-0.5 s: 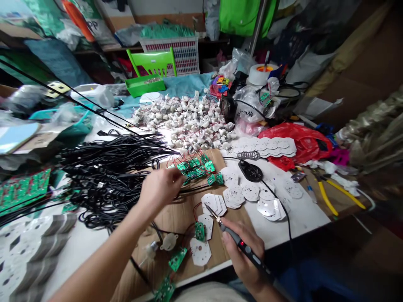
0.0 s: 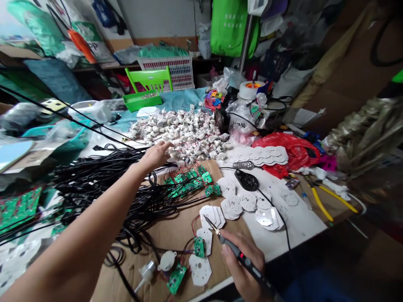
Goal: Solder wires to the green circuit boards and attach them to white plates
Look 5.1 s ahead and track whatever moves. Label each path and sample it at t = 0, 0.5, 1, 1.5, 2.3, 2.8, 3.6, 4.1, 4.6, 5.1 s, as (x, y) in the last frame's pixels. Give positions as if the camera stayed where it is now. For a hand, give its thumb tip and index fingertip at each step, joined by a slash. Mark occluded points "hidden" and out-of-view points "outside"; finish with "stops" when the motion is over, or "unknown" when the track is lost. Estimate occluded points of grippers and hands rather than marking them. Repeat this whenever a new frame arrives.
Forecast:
small white motor with red wires: hidden (167, 210) (174, 227) (182, 216) hidden hidden hidden hidden hidden hidden
left hand: (169, 156)/(173, 147) (179, 211)/(177, 205) (173, 221)/(174, 217) (174, 209)/(174, 203) (199, 213)/(196, 219) stops

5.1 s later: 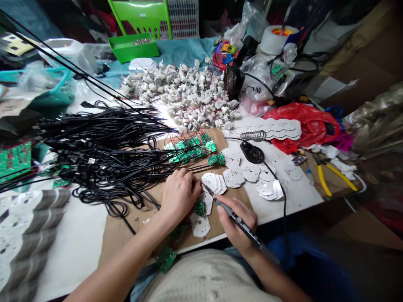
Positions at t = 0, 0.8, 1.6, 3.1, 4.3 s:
gray soldering iron: (234, 216) (238, 218) (236, 224) (272, 195) (235, 213)
left hand: (197, 182)/(194, 186) (198, 185)/(197, 187) (198, 185)/(196, 187) (199, 186)/(201, 186) (199, 187)/(202, 188)
right hand: (222, 208)/(217, 197) (225, 209)/(220, 197) (221, 211)/(215, 199) (255, 184)/(251, 173) (223, 204)/(216, 194)

